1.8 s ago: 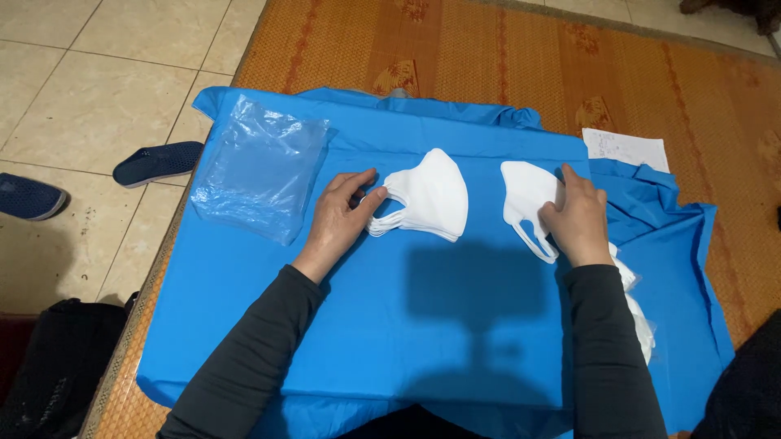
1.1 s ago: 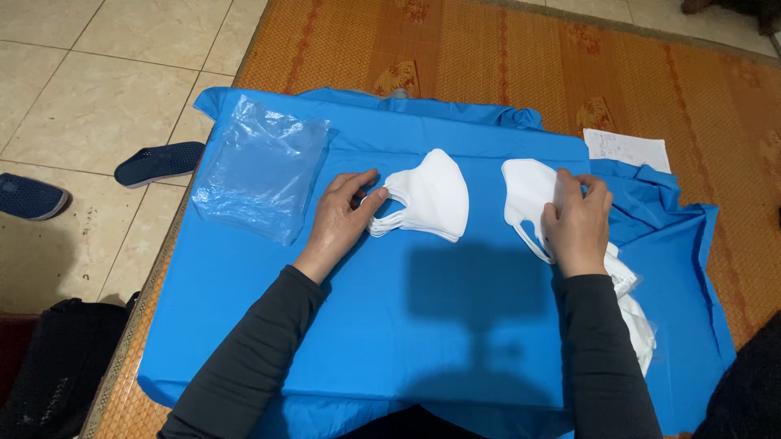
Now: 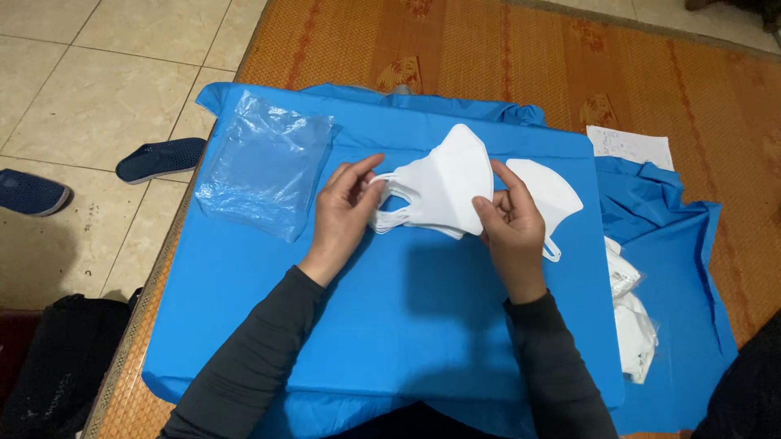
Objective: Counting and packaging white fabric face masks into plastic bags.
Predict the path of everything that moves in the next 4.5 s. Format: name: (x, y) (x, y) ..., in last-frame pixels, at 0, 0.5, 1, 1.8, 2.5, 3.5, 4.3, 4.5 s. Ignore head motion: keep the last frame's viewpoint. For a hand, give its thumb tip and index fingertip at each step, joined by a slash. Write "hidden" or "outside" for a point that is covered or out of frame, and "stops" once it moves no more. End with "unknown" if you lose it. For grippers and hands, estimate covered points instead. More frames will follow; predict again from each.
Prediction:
white face mask: (447, 183) (435, 188) (432, 190) (436, 192) (436, 192) hidden hidden hidden
white face mask: (548, 198) (548, 198) (548, 198) (548, 198) (533, 194) (445, 181) (433, 187) (433, 188)
left hand: (383, 187)/(381, 157) (386, 200)/(389, 175) (375, 197)/(391, 180) (388, 188)/(380, 168) (387, 183)/(380, 166) (383, 186)/(387, 159) (375, 197)/(390, 178) (378, 196)/(389, 179)
right hand: (482, 199)/(497, 164) (466, 201)/(469, 176) (461, 204)/(451, 189) (554, 207)/(574, 167) (557, 201)/(561, 175) (484, 192)/(492, 166) (464, 200)/(455, 185) (465, 199)/(456, 184)

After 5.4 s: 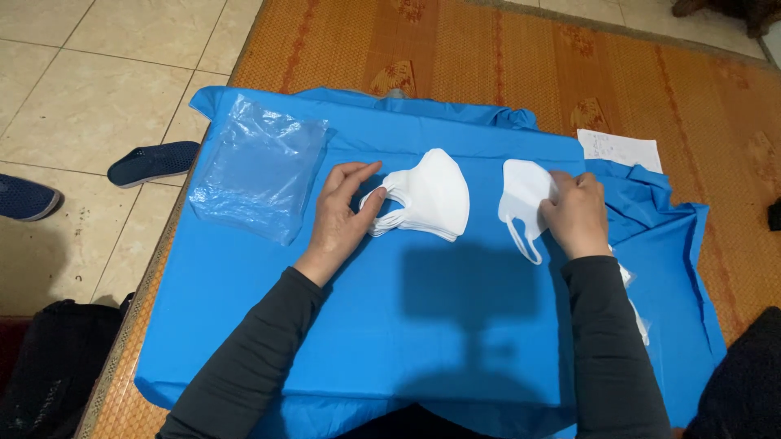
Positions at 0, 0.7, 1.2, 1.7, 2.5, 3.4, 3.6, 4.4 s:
stack of white face masks: (430, 201) (430, 201) (430, 201) (430, 201) (433, 199) (433, 259) (430, 261) (439, 267)
white face mask: (526, 198) (439, 195) (430, 190) (426, 191) hidden hidden hidden hidden
left hand: (384, 189)/(381, 160) (399, 208)/(393, 165) (378, 190)/(382, 174) (377, 200)/(389, 177) (437, 184)/(409, 169) (425, 279)/(419, 227) (421, 279)/(412, 237) (418, 278)/(419, 243)
right hand: (549, 205)/(554, 177) (480, 206)/(487, 173) (463, 197)/(470, 172) (453, 203)/(448, 187) (447, 202)/(473, 170) (431, 277)/(444, 225) (433, 280)/(442, 226) (432, 300)/(451, 238)

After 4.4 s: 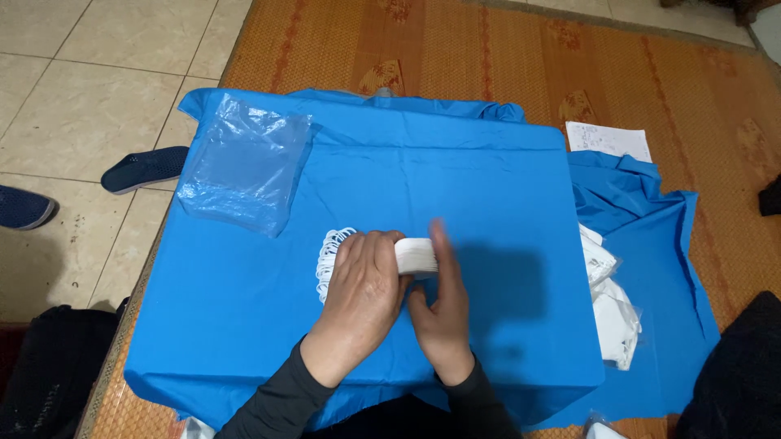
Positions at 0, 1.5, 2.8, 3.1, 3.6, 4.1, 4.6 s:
stack of white face masks: (405, 256) (391, 262) (395, 287) (383, 294) (375, 287) (379, 274) (380, 267)
clear plastic bag: (245, 165) (245, 165) (260, 166) (320, 179) (376, 187) (375, 185) (382, 185)
left hand: (403, 274)/(402, 239) (396, 277)/(388, 241) (219, 182)/(221, 164) (314, 207)/(316, 209) (364, 226)/(367, 224) (365, 222)/(363, 217) (373, 243)/(372, 236)
right hand: (419, 296)/(435, 233) (426, 299)/(449, 227) (421, 280)/(419, 258) (409, 290)/(405, 262) (394, 282)/(396, 256) (396, 270)/(400, 231) (401, 264)/(389, 246)

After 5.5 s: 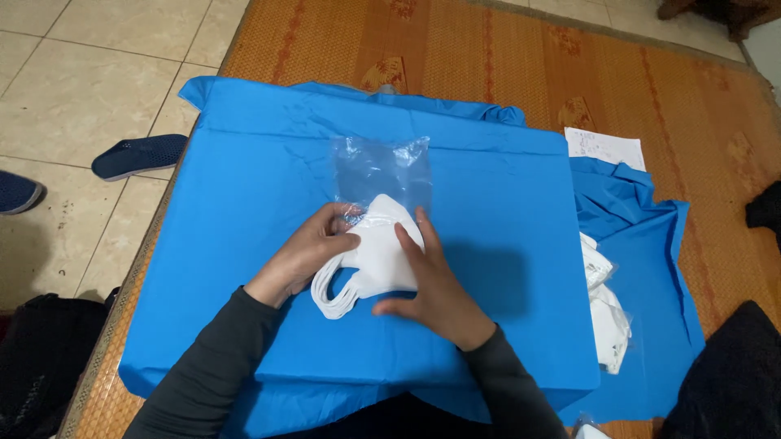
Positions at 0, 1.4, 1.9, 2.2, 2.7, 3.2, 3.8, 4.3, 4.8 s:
stack of white face masks: (379, 251) (382, 176) (379, 170) (378, 171) (379, 167) (382, 172) (385, 173) stops
left hand: (357, 242)/(354, 213) (338, 240)/(333, 187) (333, 235)/(338, 187) (355, 233)/(361, 216) (364, 226)/(344, 184) (356, 219)/(351, 171) (339, 198)/(347, 190) (350, 230)/(345, 206) (354, 214)/(346, 209)
right hand: (368, 314)/(395, 219) (394, 202)/(366, 151) (389, 213)/(367, 162) (389, 217)/(372, 175) (376, 222)/(381, 172) (382, 242)/(366, 208) (384, 262)/(371, 230) (425, 261)/(410, 238) (428, 213)/(425, 219)

